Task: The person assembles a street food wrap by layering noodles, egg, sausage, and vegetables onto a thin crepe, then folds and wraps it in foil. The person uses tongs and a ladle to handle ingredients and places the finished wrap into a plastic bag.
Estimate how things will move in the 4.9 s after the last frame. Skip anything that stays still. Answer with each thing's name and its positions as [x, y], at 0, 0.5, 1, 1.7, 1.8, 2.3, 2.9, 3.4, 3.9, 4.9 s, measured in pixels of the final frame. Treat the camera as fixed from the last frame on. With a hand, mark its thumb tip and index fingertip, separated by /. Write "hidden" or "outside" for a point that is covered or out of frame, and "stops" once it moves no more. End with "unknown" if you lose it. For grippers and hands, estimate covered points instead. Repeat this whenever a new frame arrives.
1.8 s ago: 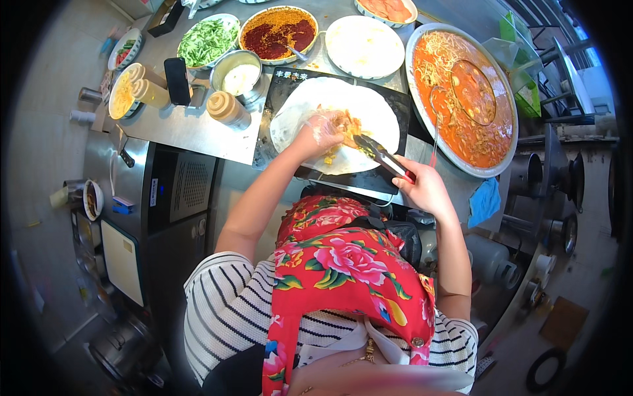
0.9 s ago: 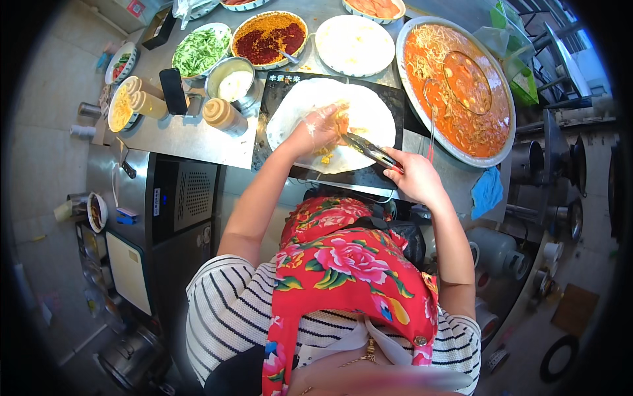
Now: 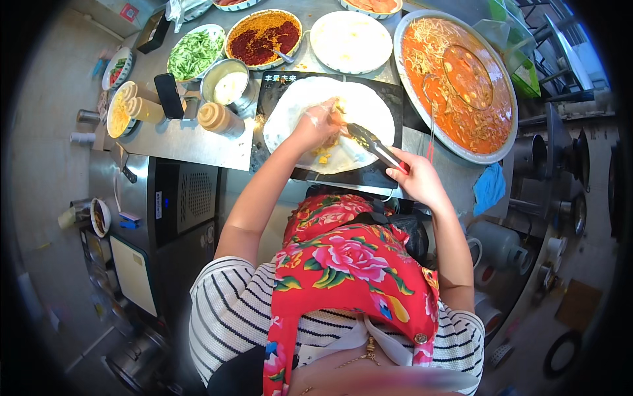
metal tongs with red handles: [378, 148] [372, 142] [356, 143] [366, 141] [365, 140] [369, 141] [463, 100] [467, 84] [446, 38] [460, 43]
wire strainer ladle with red handle: [433, 114] [433, 114] [433, 114] [433, 114] [433, 114] [433, 114] [433, 114] [433, 106] [437, 93] [429, 95]
portion of pink meat slices: [338, 125] [324, 126] [328, 122] [333, 119] [332, 119] [338, 124] stops
bunch of noodles and bean sprouts: hidden hidden hidden hidden hidden hidden hidden [451, 84] [449, 68] [442, 68]
left hand: [339, 126]/[339, 105] [301, 114]/[295, 110] [319, 126]/[317, 121] [331, 122]/[338, 119] [323, 120]/[331, 114] [326, 119]/[325, 109] [445, 142]/[442, 146] [432, 123]/[433, 131] [434, 120]/[438, 130] [428, 118]/[432, 128]
right hand: [390, 175]/[388, 149] [387, 165]/[392, 141] [372, 164]/[368, 142] [377, 167]/[371, 144] [378, 169]/[372, 144] [375, 162]/[373, 147] [476, 111]/[474, 108] [483, 96]/[479, 85] [455, 41]/[450, 36] [472, 50]/[468, 45]

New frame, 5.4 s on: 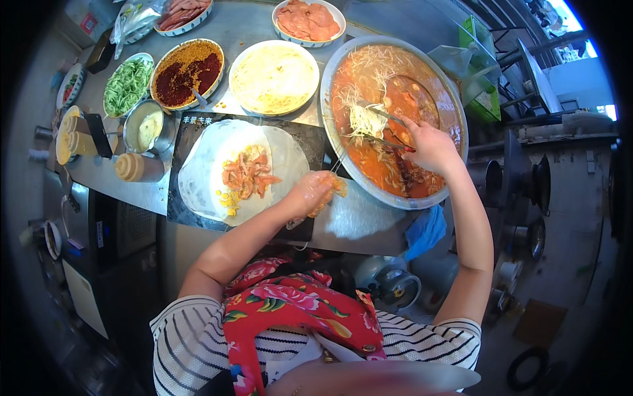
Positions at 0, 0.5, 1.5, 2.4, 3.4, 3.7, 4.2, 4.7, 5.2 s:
metal tongs with red handles: [395, 130] [399, 134] [458, 122] [321, 155] [254, 182] [261, 179] [302, 76] [272, 164] [268, 181]
bunch of noodles and bean sprouts: [367, 121] [381, 121] [445, 87] [303, 134] [242, 189] [244, 188] [240, 179] stops
portion of shredded potato: hidden hidden hidden hidden hidden hidden [289, 80] [257, 159] [258, 168]
left hand: [336, 185]/[339, 192] [330, 184]/[330, 188] [205, 240]/[215, 231] [200, 235]/[208, 228] [211, 185]/[216, 171] [212, 177]/[216, 162] [210, 214]/[208, 201] [204, 199]/[203, 190] [217, 161]/[218, 149]
right hand: [411, 148]/[408, 120] [411, 154]/[416, 133] [460, 164]/[477, 134] [304, 207]/[316, 176] [261, 214]/[258, 187] [274, 203]/[259, 174] [301, 93]/[305, 82] [269, 190]/[268, 166] [274, 221]/[271, 190]

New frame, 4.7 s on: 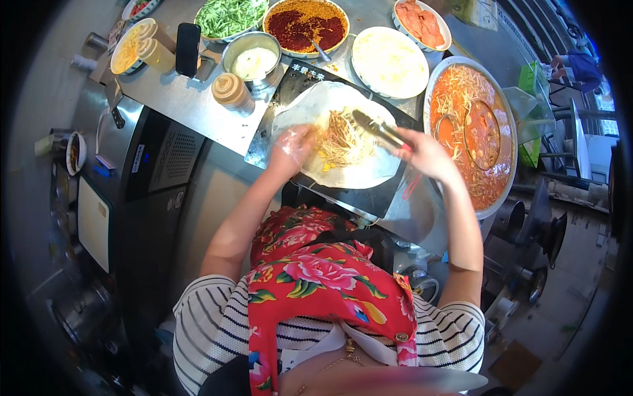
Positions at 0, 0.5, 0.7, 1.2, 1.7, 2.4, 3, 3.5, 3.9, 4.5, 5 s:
metal tongs with red handles: [381, 132] [371, 146] [365, 142] [296, 50] outside [369, 142] [391, 69] [383, 76] stops
squeeze bottle of brown sauce: [233, 95] [233, 95] [233, 95] [233, 95] [233, 95] [233, 95] [233, 95] [234, 101] [310, 138] [397, 196] [392, 195]
portion of shredded cucumber: hidden hidden hidden [249, 6] outside [351, 122] [350, 130] stops
left hand: [316, 141]/[314, 132] [341, 110]/[343, 100] [307, 123]/[309, 114] [223, 147]/[230, 140] [191, 122]/[199, 116] [290, 149]/[297, 145] [261, 163]/[269, 158] [198, 77]/[215, 73] [243, 110]/[257, 104] [291, 145]/[293, 142] [295, 147]/[296, 143]
right hand: [397, 151]/[395, 131] [384, 180]/[392, 152] [384, 165]/[388, 134] [243, 7]/[255, 0] [235, 1]/outside [373, 163]/[391, 143] [386, 84]/[409, 75] [248, 86]/[225, 100] [329, 116]/[289, 118] [426, 195]/[378, 167] [423, 189]/[374, 165]

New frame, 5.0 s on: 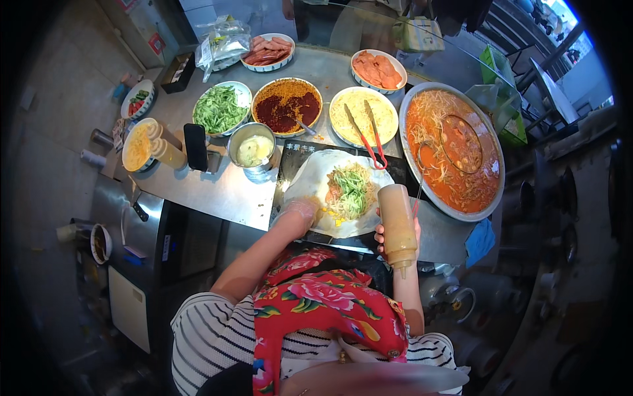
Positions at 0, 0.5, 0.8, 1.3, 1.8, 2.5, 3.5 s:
squeeze bottle of brown sauce: [398, 227] [395, 225] [393, 229] [392, 230] [393, 172] [380, 156] [240, 189]
left hand: [313, 214]/[313, 210] [307, 218]/[311, 213] [306, 220]/[311, 213] [305, 221]/[311, 214] [308, 215]/[312, 207] [307, 215]/[311, 211] [224, 188]/[231, 180]
right hand: [419, 214]/[377, 209] [416, 216]/[375, 211] [412, 218]/[374, 213] [412, 220]/[375, 215] [387, 178]/[394, 158] [358, 160]/[383, 139] [249, 181]/[251, 189]

